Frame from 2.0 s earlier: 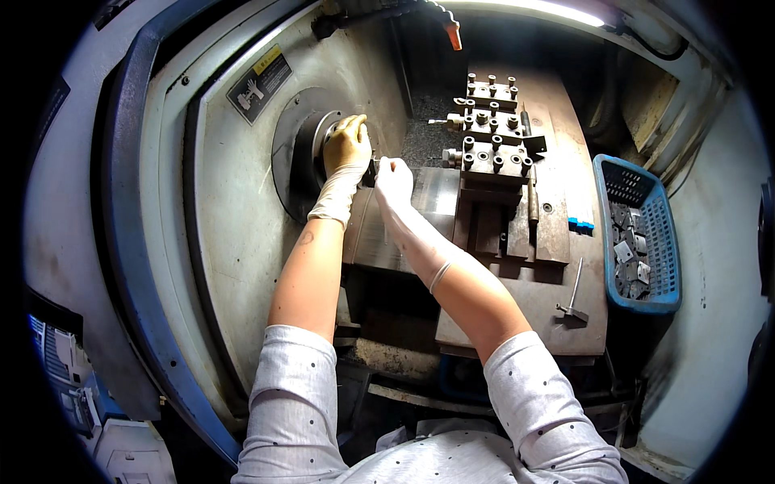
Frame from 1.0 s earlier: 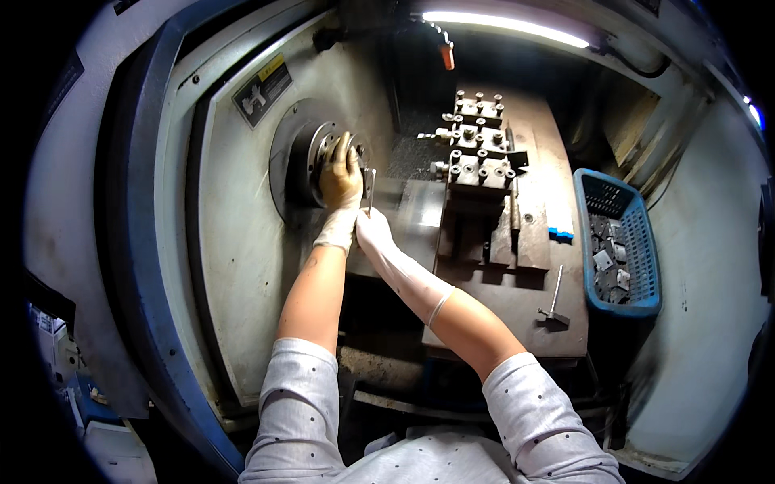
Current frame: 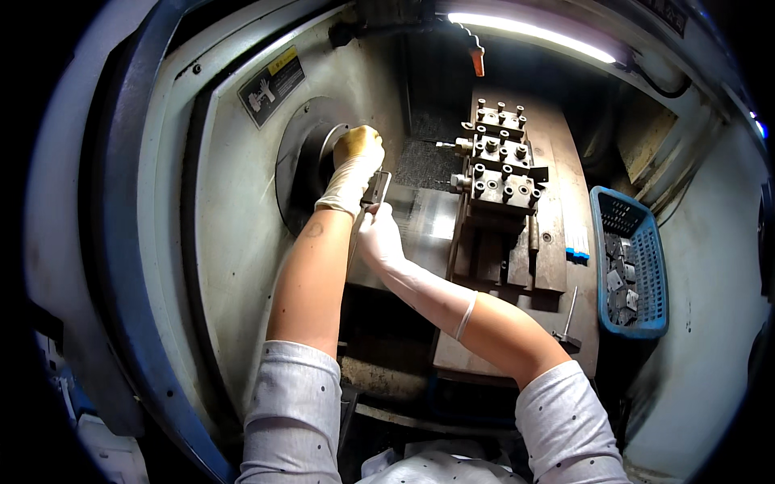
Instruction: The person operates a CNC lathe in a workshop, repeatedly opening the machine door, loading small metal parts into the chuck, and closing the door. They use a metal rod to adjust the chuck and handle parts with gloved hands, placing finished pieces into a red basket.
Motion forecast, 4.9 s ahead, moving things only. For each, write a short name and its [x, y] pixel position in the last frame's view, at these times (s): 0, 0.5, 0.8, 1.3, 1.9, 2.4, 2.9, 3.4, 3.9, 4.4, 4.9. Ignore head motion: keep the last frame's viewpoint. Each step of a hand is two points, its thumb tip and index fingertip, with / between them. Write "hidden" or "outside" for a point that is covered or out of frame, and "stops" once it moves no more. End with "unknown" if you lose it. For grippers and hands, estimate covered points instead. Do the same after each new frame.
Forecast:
long L-shaped hex key: [384, 196] [386, 199] [400, 196] [391, 192] [386, 178] [414, 141] [377, 205] [384, 181] [382, 147] [416, 169] [568, 353]
left hand: [381, 136]/[377, 139] [379, 139]/[377, 138] [379, 141]/[377, 140] [377, 138]/[376, 137] [374, 140]/[369, 135] [368, 155]/[364, 141] [368, 153]/[366, 138] [363, 160]/[362, 139] [365, 169]/[360, 147] [381, 189]/[371, 148] [359, 188]/[365, 158]
right hand: [371, 213]/[378, 209] [374, 227]/[382, 224] [384, 228]/[392, 225] [392, 209]/[395, 213] [397, 170]/[391, 168] [389, 147]/[387, 154] [377, 211]/[376, 203] [387, 189]/[383, 189] [384, 174]/[381, 169] [401, 209]/[388, 207] [536, 390]/[523, 383]

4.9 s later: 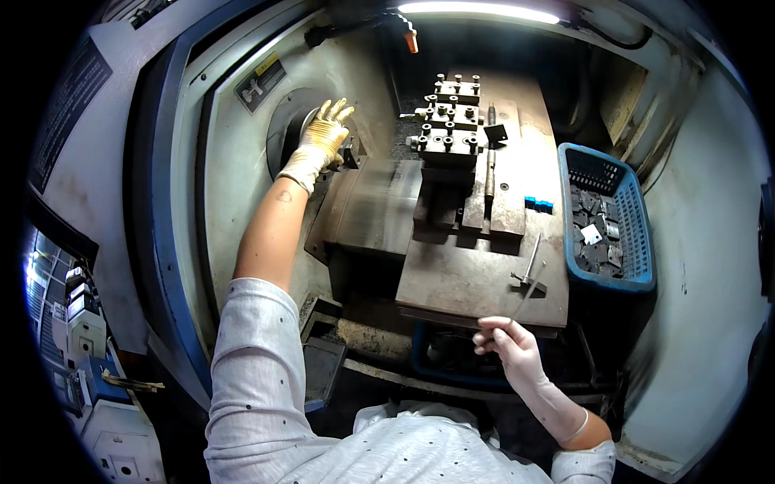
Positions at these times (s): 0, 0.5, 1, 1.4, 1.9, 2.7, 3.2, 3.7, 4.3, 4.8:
long L-shaped hex key: [528, 294] [523, 330] [531, 343] [532, 345] [452, 225] [359, 109] [364, 108] [349, 108] [359, 109] [373, 110]
left hand: [339, 159]/[343, 134] [342, 163]/[347, 133] [345, 154]/[347, 133] [347, 157]/[345, 133] [336, 161]/[344, 133] [350, 162]/[347, 130] [354, 168]/[326, 154] [349, 157]/[325, 141] [350, 165]/[326, 148] [351, 163]/[333, 142]
right hand: [497, 331]/[483, 323] [493, 361]/[481, 353] [501, 370]/[489, 361] [502, 372]/[490, 363] [404, 306]/[385, 294] [365, 136]/[358, 131] [371, 135]/[363, 129] [365, 135]/[358, 133] [366, 137]/[359, 133] [375, 138]/[368, 136]

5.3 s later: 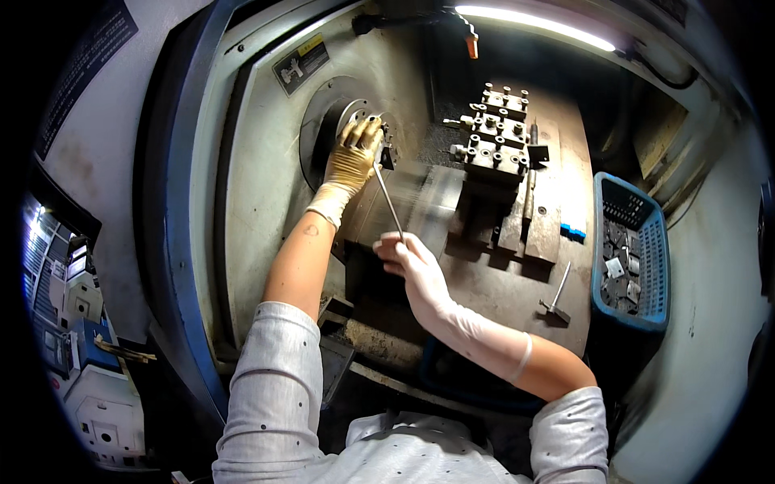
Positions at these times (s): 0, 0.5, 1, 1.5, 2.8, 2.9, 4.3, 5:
long L-shaped hex key: [389, 202] [489, 352] [500, 365] [498, 375] [492, 284] stops
T-shaped metal depth gauge: [556, 301] [556, 301] [556, 301] [556, 301] [556, 300] [557, 300] [534, 451] [531, 473]
small machined square metal plate: hidden hidden hidden hidden [497, 341] [498, 346] [490, 434] [504, 472]
left hand: [374, 165]/[380, 132] [362, 159]/[373, 134] [361, 158]/[370, 136] [378, 145]/[373, 141] [487, 353]/[494, 328] [496, 360]/[498, 335] [508, 430]/[520, 417] outside/[544, 441]
right hand: [397, 246]/[384, 242] [488, 386]/[471, 382] [494, 398]/[480, 392] [492, 406]/[478, 398] [558, 306]/[553, 287] [558, 307]/[552, 289] [538, 454]/[533, 431] [527, 480]/[527, 480]

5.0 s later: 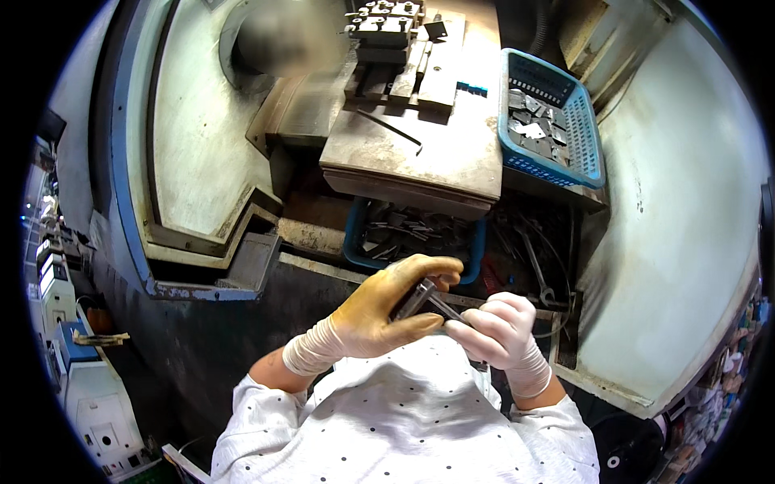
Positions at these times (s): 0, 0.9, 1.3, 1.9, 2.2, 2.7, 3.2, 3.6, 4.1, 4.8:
T-shaped metal depth gauge: [448, 311] [442, 347] [428, 341] [427, 320] [425, 325] [429, 315] [425, 303] [417, 262] [470, 253] [489, 263]
small machined square metal plate: [409, 304] [396, 336] [385, 331] [398, 324] [395, 332] [401, 324] [399, 309] hidden hidden [452, 245]
left hand: [443, 323]/[454, 262] [412, 346]/[413, 323] [398, 342]/[402, 317] [436, 331]/[410, 305] [442, 350]/[415, 308] [449, 336]/[418, 302] [441, 324]/[414, 296] [415, 241]/[407, 263] [455, 229]/[442, 245] [479, 246]/[467, 246]
right hand: [451, 330]/[446, 321] [438, 357]/[441, 350] [429, 347]/[428, 339] [433, 329]/[439, 320] [446, 337]/[434, 353] [438, 324]/[426, 332] [423, 308]/[421, 310] [415, 267]/[424, 263] [497, 237]/[463, 255] [509, 254]/[486, 248]

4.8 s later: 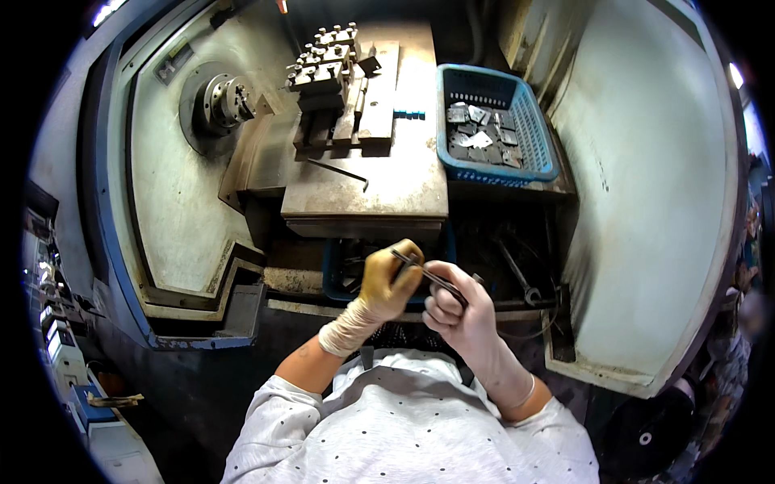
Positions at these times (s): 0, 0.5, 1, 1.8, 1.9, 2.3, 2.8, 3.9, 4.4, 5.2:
T-shaped metal depth gauge: [436, 280] [554, 322] [570, 334] [505, 279] [464, 244] [396, 182] stops
small machined square metal plate: [400, 270] [529, 297] hidden hidden hidden hidden hidden hidden hidden hidden
dark square metal plate with hole: hidden hidden hidden hidden hidden hidden [350, 275] [276, 221] [230, 110] [239, 104]
left hand: [423, 266]/[417, 267] [538, 314]/[541, 294] [555, 231]/[555, 249] [438, 121]/[434, 99] [359, 181]/[360, 164] [364, 295]/[355, 278] [348, 278]/[346, 275] [268, 233]/[275, 230] [236, 107]/[232, 110] [237, 107]/[215, 94]
right hand: [457, 268]/[431, 267] [565, 334]/[546, 312] [556, 359]/[573, 333] [503, 294]/[503, 269] [471, 254]/[461, 228] [415, 213]/[406, 188] [480, 318]/[481, 299] [313, 245]/[301, 224] [370, 282]/[365, 267] [359, 284]/[354, 270]

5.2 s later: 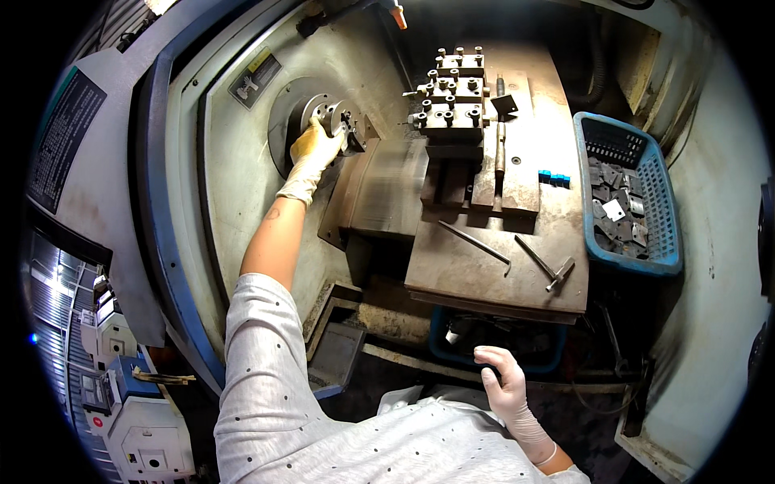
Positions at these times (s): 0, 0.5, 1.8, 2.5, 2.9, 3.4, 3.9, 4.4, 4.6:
long L-shaped hex key: [475, 242] [475, 242] [471, 237] [389, 243] [380, 155] [373, 140] [367, 138] [352, 150] [369, 80]
left hand: [342, 134]/[312, 116] [345, 130]/[323, 116] [347, 136]/[323, 109] [356, 136]/[329, 104] [355, 138]/[326, 109] stops
right hand: [482, 370]/[480, 356] [473, 372]/[468, 358] [520, 260]/[515, 256] [363, 197]/[363, 199] [374, 140]/[374, 136] [370, 138]/[368, 131] [369, 137]/[369, 135] [359, 146]/[364, 128] [359, 110]/[369, 91]

